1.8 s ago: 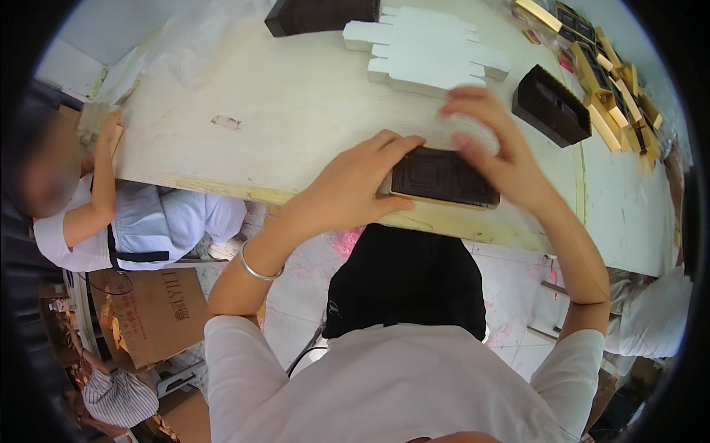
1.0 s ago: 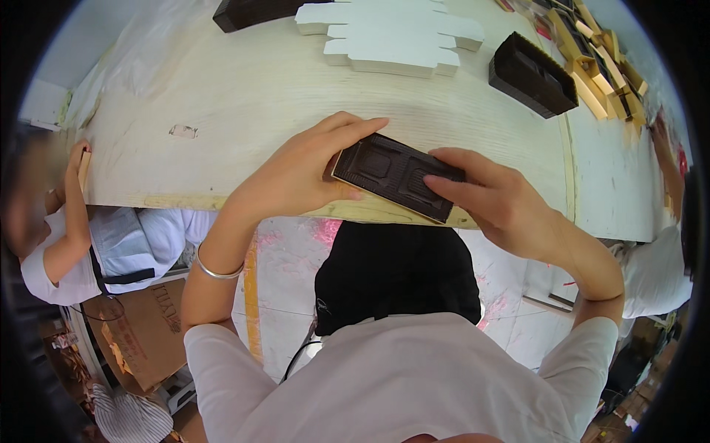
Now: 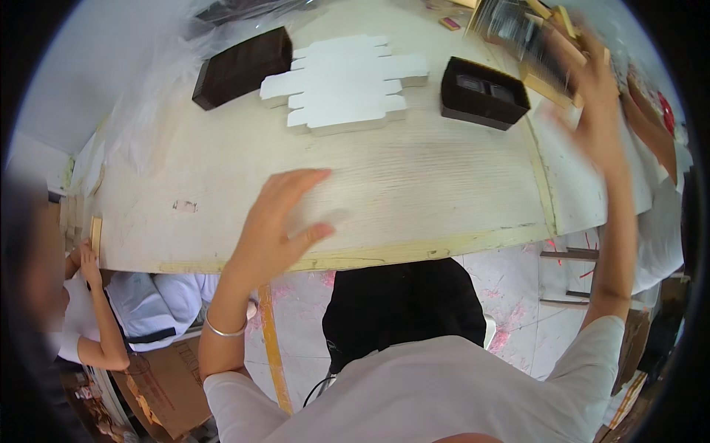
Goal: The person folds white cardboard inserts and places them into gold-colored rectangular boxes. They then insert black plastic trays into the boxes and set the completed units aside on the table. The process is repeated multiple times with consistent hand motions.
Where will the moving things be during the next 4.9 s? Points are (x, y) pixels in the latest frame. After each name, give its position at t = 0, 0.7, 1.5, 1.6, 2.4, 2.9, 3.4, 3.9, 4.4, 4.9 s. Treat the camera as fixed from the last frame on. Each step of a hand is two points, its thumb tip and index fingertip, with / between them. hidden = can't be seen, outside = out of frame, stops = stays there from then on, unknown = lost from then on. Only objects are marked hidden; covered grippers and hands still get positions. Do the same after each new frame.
gold and white folding cardboard box: hidden (354, 107) (394, 214) (392, 217) (390, 249) (391, 232) (392, 227) (434, 227) (427, 203) (425, 200)
left hand: (331, 232)/(322, 172) (306, 106)/(304, 100) (386, 267)/(382, 255) (386, 269)/(382, 257) (353, 231)/(364, 196) (377, 207)/(394, 178) (362, 220)/(386, 190) (400, 277)/(418, 253) (431, 257)/(422, 244) (428, 252)/(425, 217)
right hand: (534, 119)/(529, 70) (499, 122)/(501, 82) (430, 267)/(429, 253) (432, 266)/(431, 254) (456, 284)/(438, 267) (414, 270)/(408, 255) (406, 241)/(408, 228) (444, 279)/(447, 253) (451, 270)/(441, 241) (441, 253)/(440, 232)

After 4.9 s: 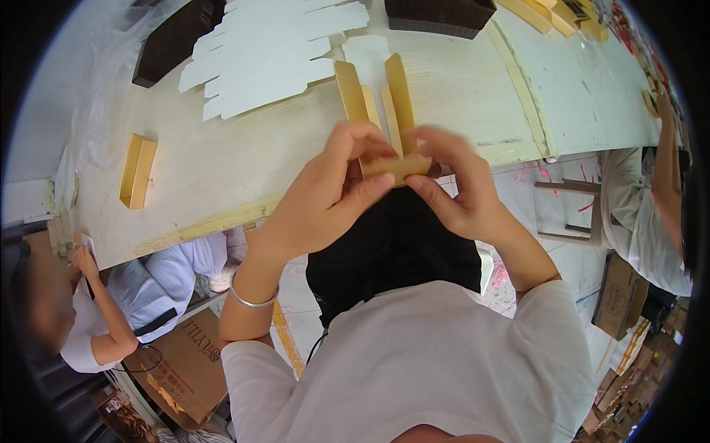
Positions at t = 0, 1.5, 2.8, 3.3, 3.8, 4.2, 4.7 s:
gold and white folding cardboard box: (380, 122) (361, 116) (353, 124) (378, 118) (391, 144) (395, 143) (385, 159)
black plastic tray: hidden hidden hidden outside (445, 124) (394, 138) (388, 155)
left hand: (392, 184)/(383, 143) (384, 181)/(378, 172) (374, 195)/(366, 146) (351, 157)/(333, 93) (375, 182)/(345, 106) (377, 184)/(362, 111) (369, 194)/(360, 112)
right hand: (411, 184)/(404, 158) (398, 169)/(403, 157) (414, 174)/(403, 167) (485, 14)/(486, 5) (477, 68)/(478, 87) (450, 146)/(422, 97) (454, 178)/(413, 149)

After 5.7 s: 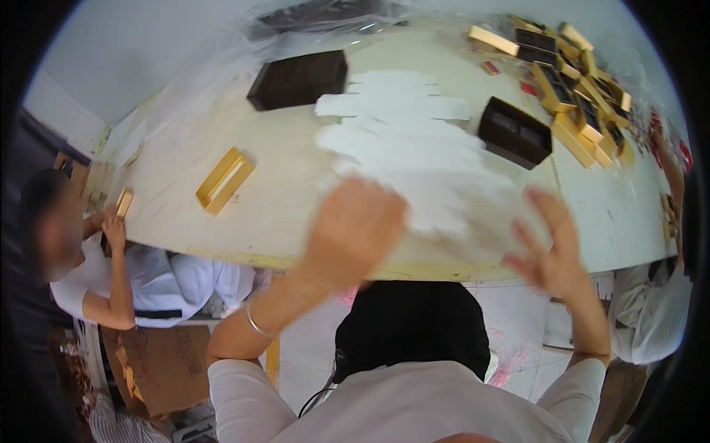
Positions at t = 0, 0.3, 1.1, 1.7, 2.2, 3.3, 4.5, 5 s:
gold and white folding cardboard box: (413, 177) (403, 222) (399, 229) (398, 226) (388, 273) (397, 251) (445, 230) (451, 225)
left hand: (385, 226)/(396, 210) (429, 268)/(428, 251) (397, 272)/(395, 265) (398, 259)/(385, 254) (366, 253)/(376, 222) (375, 249)/(409, 219) (454, 286)/(445, 278) (462, 280)/(455, 257)
right hand: (506, 258)/(510, 224) (461, 270)/(453, 251) (440, 275)/(438, 263) (431, 258)/(431, 254) (442, 303)/(425, 270) (408, 273)/(408, 266) (461, 304)/(462, 264) (475, 276)/(489, 260)

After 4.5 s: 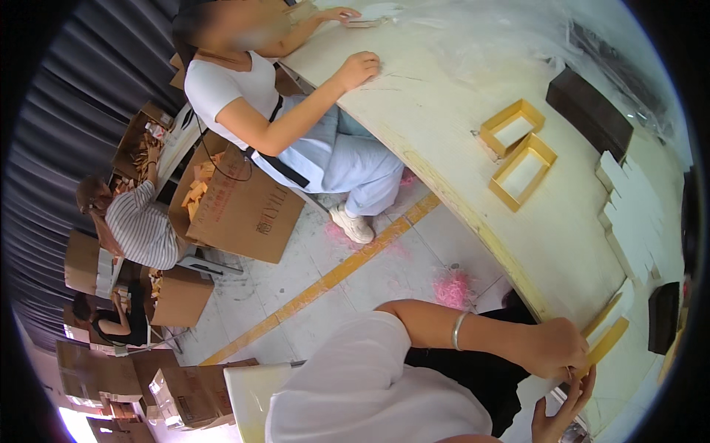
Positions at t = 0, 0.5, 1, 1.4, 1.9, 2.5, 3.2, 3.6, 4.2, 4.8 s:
gold and white folding cardboard box: (593, 338) (600, 339) (597, 346) (585, 355) (584, 307) (569, 331) (584, 297) (582, 302) (582, 297) (590, 297)
left hand: (562, 381)/(564, 370) (573, 383)/(586, 365) (559, 389)/(560, 377) (552, 383)/(553, 363) (563, 359)/(563, 345) (567, 359)/(562, 357) (560, 344)/(557, 332) (555, 347)/(563, 334) (564, 321)/(566, 311) (567, 320)/(569, 314)
right hand: (546, 394)/(577, 371) (576, 387)/(589, 384) (565, 387)/(573, 375) (590, 390)/(604, 368) (591, 379)/(608, 358) (566, 390)/(562, 378) (558, 366)/(567, 349) (569, 352)/(568, 345) (555, 358)/(575, 334) (568, 333)/(575, 329)

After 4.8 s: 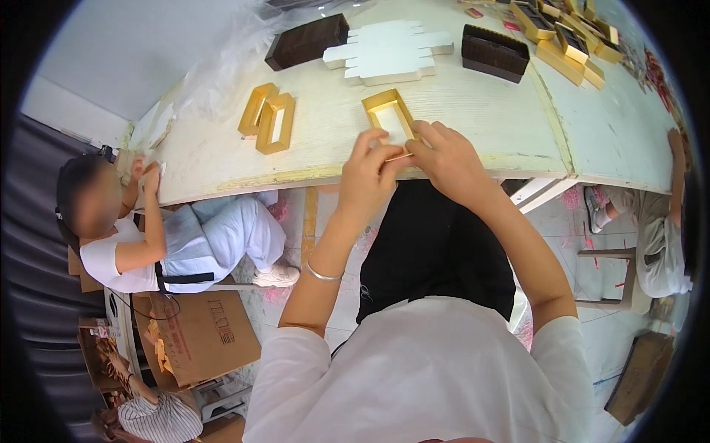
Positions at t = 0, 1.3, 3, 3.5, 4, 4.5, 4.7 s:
gold and white folding cardboard box: (392, 124) (454, 125) hidden hidden hidden hidden hidden
gold cardboard box: (275, 123) (275, 123) (275, 123) (376, 134) (412, 128) (440, 136) (439, 135)
black plastic tray: hidden hidden hidden (496, 47) (493, 42) (464, 124) (433, 124)
left hand: (399, 155)/(396, 151) (441, 158)/(430, 103) (279, 145)/(246, 123) (365, 161)/(350, 110) (400, 152)/(389, 100) (424, 159)/(417, 100) (418, 159)/(416, 111)
right hand: (411, 159)/(412, 150) (517, 63)/(509, 62) (527, 61)/(517, 37) (515, 63)/(520, 59) (512, 56)/(515, 48) (452, 98)/(461, 100) (433, 110)/(438, 88)

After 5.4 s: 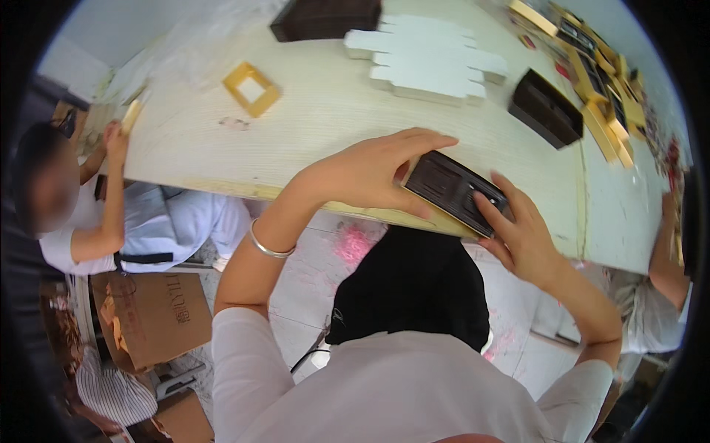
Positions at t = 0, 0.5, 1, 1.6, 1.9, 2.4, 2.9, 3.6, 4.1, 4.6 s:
gold cardboard box: (455, 197) (576, 85) (576, 85) (576, 85) (576, 85) (576, 85) (576, 85) hidden hidden hidden
gold cardboard box: (251, 89) (233, 102) (388, 124) (445, 167) (479, 191) (468, 203) (459, 205) hidden hidden hidden
black plastic tray: hidden hidden (539, 99) (529, 157) (517, 185) (466, 198) (458, 201) hidden hidden hidden
gold and white folding cardboard box: hidden hidden hidden hidden hidden hidden hidden (428, 53) (441, 53) (443, 51)
left hand: (415, 197)/(441, 134) (259, 118)/(248, 92) (360, 192)/(371, 104) (413, 190)/(420, 129) (451, 218)/(462, 147) (438, 223)/(461, 160) (435, 227)/(455, 150) (419, 96)/(414, 96) (431, 105)/(431, 78) (430, 86)/(431, 68)
right hand: (482, 243)/(478, 195) (606, 89)/(617, 62) (559, 127)/(564, 123) (563, 127)/(543, 136) (526, 145)/(531, 159) (520, 223)/(503, 195) (471, 252)/(483, 205) (533, 149)/(527, 118) (476, 100)/(466, 83) (487, 76)/(478, 68)

